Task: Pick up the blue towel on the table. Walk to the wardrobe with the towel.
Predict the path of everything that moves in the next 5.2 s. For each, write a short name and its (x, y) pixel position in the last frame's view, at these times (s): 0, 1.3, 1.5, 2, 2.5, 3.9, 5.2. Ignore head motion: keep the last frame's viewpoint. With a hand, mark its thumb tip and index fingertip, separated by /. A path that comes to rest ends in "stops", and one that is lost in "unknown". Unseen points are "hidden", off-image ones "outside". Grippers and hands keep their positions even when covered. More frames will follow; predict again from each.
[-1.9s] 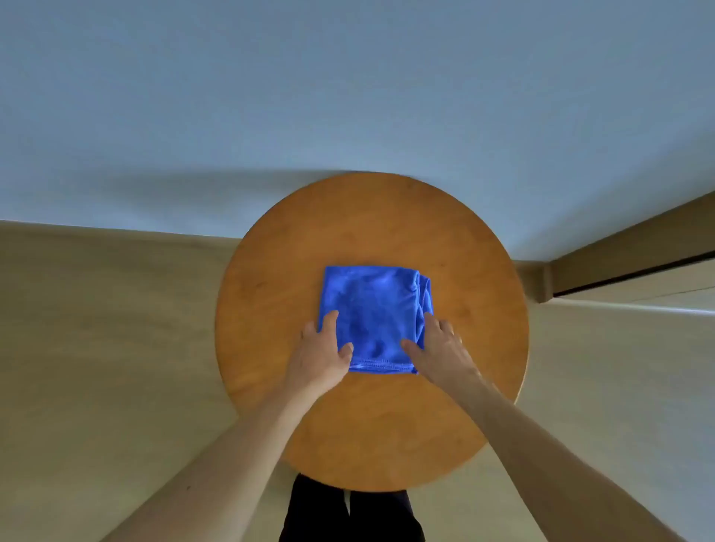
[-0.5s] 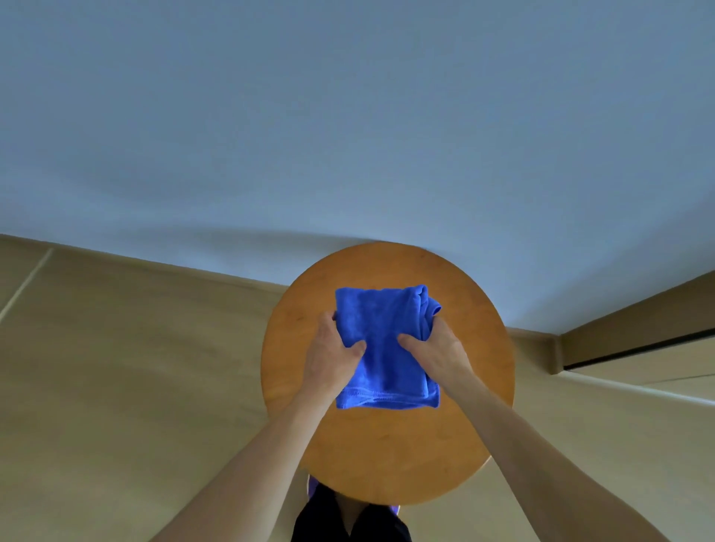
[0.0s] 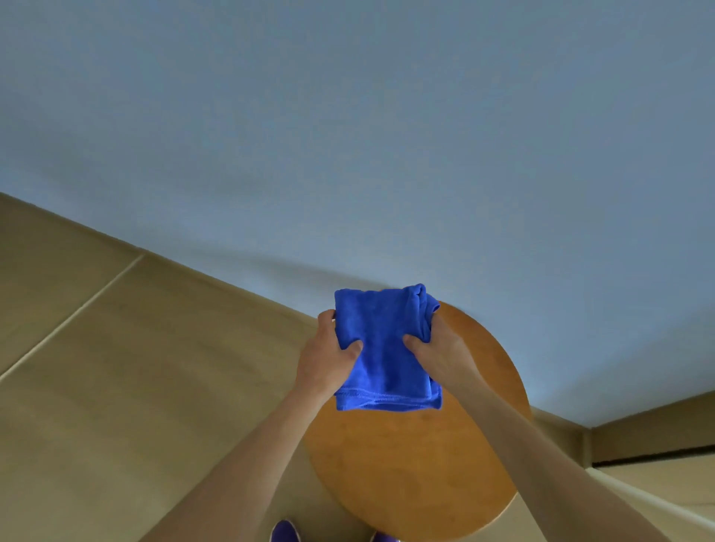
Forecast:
blue towel: (387, 349) outside outside outside outside outside outside
left hand: (358, 340)/(342, 315) outside outside outside outside outside outside
right hand: (408, 338)/(416, 333) outside/(18, 303) outside outside outside outside outside

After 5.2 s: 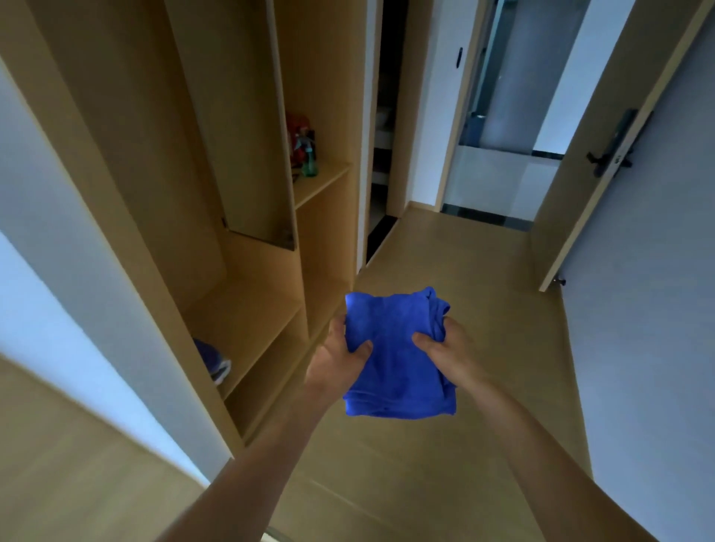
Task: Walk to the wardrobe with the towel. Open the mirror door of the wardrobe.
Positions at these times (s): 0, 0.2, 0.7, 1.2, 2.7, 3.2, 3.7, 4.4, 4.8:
blue towel: (397, 354) (410, 332) (425, 280) (414, 240) (324, 193) (319, 186) (323, 175) (311, 173) (313, 171)
framed mirror door: (232, 95) (232, 95) (232, 95) (232, 95) (232, 95) (232, 95) (232, 95) (238, 46) (241, 49)
left hand: (374, 337)/(349, 318) (391, 314)/(362, 299) (404, 270)/(389, 260) (402, 226)/(381, 222) (302, 187)/(293, 182) (299, 177)/(287, 161) (303, 165)/(300, 156) (292, 146)/(278, 134) (293, 143)/(279, 133)
right hand: (414, 334)/(420, 337) (427, 314)/(436, 320) (436, 264)/(442, 264) (424, 222)/(428, 228) (325, 172)/(324, 169) (313, 167)/(306, 165) (309, 161)/(300, 161) (287, 135)/(278, 133) (290, 139)/(278, 134)

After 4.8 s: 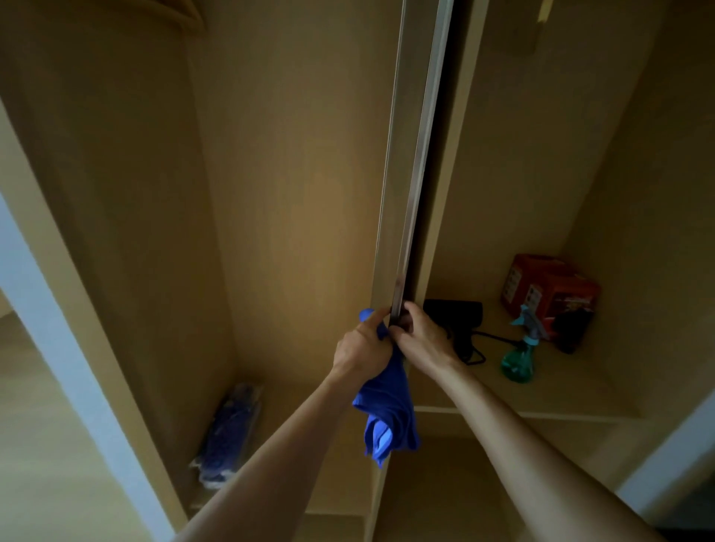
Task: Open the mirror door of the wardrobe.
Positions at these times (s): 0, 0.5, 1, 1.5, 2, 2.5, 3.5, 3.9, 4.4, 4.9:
blue towel: (388, 399) (389, 416) (397, 451) (406, 486) (442, 496) (433, 517) outside (529, 517) (535, 478) (538, 453)
framed mirror door: (407, 168) (406, 184) (410, 202) (417, 221) (420, 225) (422, 229) (433, 245) (436, 239) (421, 228) (409, 220)
left hand: (387, 333)/(389, 302) (385, 351)/(392, 319) (392, 376)/(401, 351) (405, 406)/(418, 383) (429, 412)/(439, 390) (429, 430)/(439, 408) (490, 448)/(496, 420) (516, 432)/(524, 400) (520, 409)/(522, 371) (524, 392)/(523, 351)
right hand: (386, 324)/(397, 302) (398, 326)/(396, 318) (405, 348)/(403, 347) (418, 374)/(414, 369) (434, 382)/(430, 379) (425, 394)/(429, 392) (485, 407)/(476, 399) (510, 386)/(501, 388) (517, 364)/(508, 369) (516, 344)/(507, 356)

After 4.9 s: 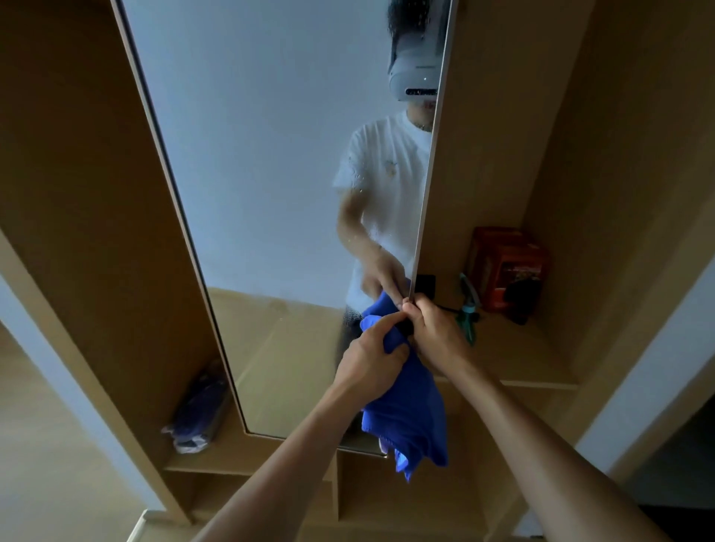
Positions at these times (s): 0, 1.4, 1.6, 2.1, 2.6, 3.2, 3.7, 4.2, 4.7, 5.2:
blue towel: (409, 400) (351, 372) (328, 365) (297, 352) (287, 341) (265, 346) (273, 324) (249, 295) (236, 251) (211, 227)
framed mirror door: (307, 184) (295, 196) stops
left hand: (403, 344)/(408, 307) (322, 331)/(320, 292) (297, 327)/(294, 284) (250, 304)/(252, 264) (248, 296)/(252, 260) (221, 278)/(254, 261) (244, 270)/(265, 260) (242, 246)/(243, 227) (216, 191)/(227, 170) (184, 121)/(191, 125)
right hand: (407, 301)/(402, 314) (384, 321)/(371, 327) (366, 319)/(339, 334) (326, 312)/(323, 300) (304, 301)/(305, 283) (281, 323)/(265, 295) (283, 299)/(267, 279) (244, 253)/(257, 226) (220, 201)/(240, 181) (194, 176)/(207, 154)

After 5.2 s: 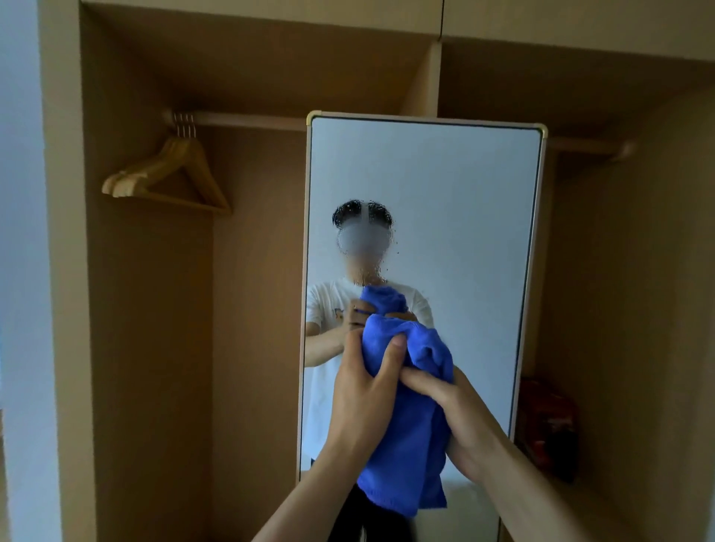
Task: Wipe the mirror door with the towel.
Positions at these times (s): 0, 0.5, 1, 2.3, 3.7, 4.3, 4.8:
blue towel: (410, 413) (468, 356) (496, 345) (482, 331) (380, 184) (349, 153) (341, 207)
framed mirror door: (411, 380) (411, 380) (410, 376) (400, 360) (405, 303) (405, 293) (406, 299)
left hand: (398, 334)/(394, 335) (381, 305)/(368, 285) (375, 291)/(324, 253) (377, 286)/(335, 254) (345, 220)/(319, 183) (340, 228)/(313, 180) (333, 237)/(323, 201)
right hand: (395, 371)/(389, 350) (461, 316)/(456, 311) (483, 311)/(501, 300) (464, 308)/(480, 274) (381, 184)/(366, 150) (353, 147)/(340, 132) (350, 212)/(336, 199)

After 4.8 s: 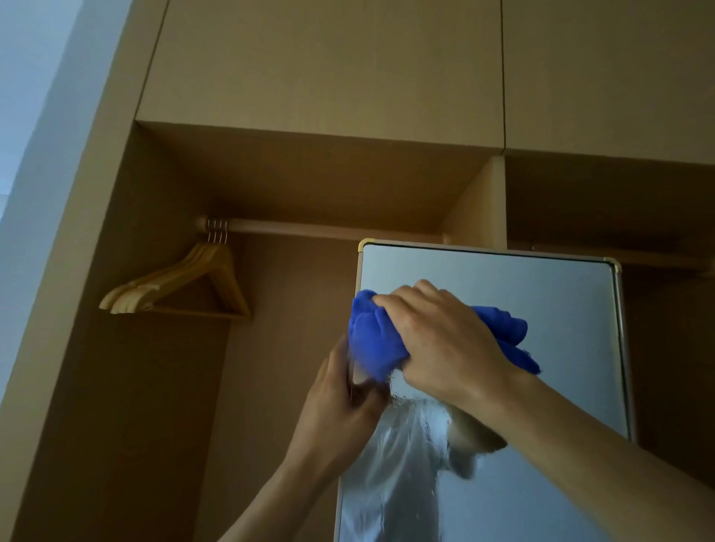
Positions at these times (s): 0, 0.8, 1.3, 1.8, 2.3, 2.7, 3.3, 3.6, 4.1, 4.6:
blue towel: (397, 339) (428, 280) (447, 322) (477, 280) (487, 346) (523, 281) (556, 315) (589, 285) (609, 356) (643, 331)
framed mirror door: (487, 475) (493, 482) (500, 489) (503, 486) (505, 501) (515, 507) (509, 510) (502, 512) stops
left hand: (383, 378)/(372, 329) (395, 376)/(368, 324) (409, 374)/(358, 323) (411, 372)/(348, 329) (420, 372)/(349, 334) (436, 361)/(371, 347) (443, 363)/(351, 328) (433, 358)/(352, 330) (430, 360)/(349, 331) (425, 352)/(350, 322)
right hand: (408, 346)/(390, 328) (433, 269)/(404, 232) (446, 320)/(427, 291) (482, 268)/(454, 230) (488, 346)/(468, 316) (532, 267)/(504, 223) (567, 307)/(536, 261) (601, 274)/(576, 226) (605, 351)/(581, 311) (635, 289)/(648, 281)

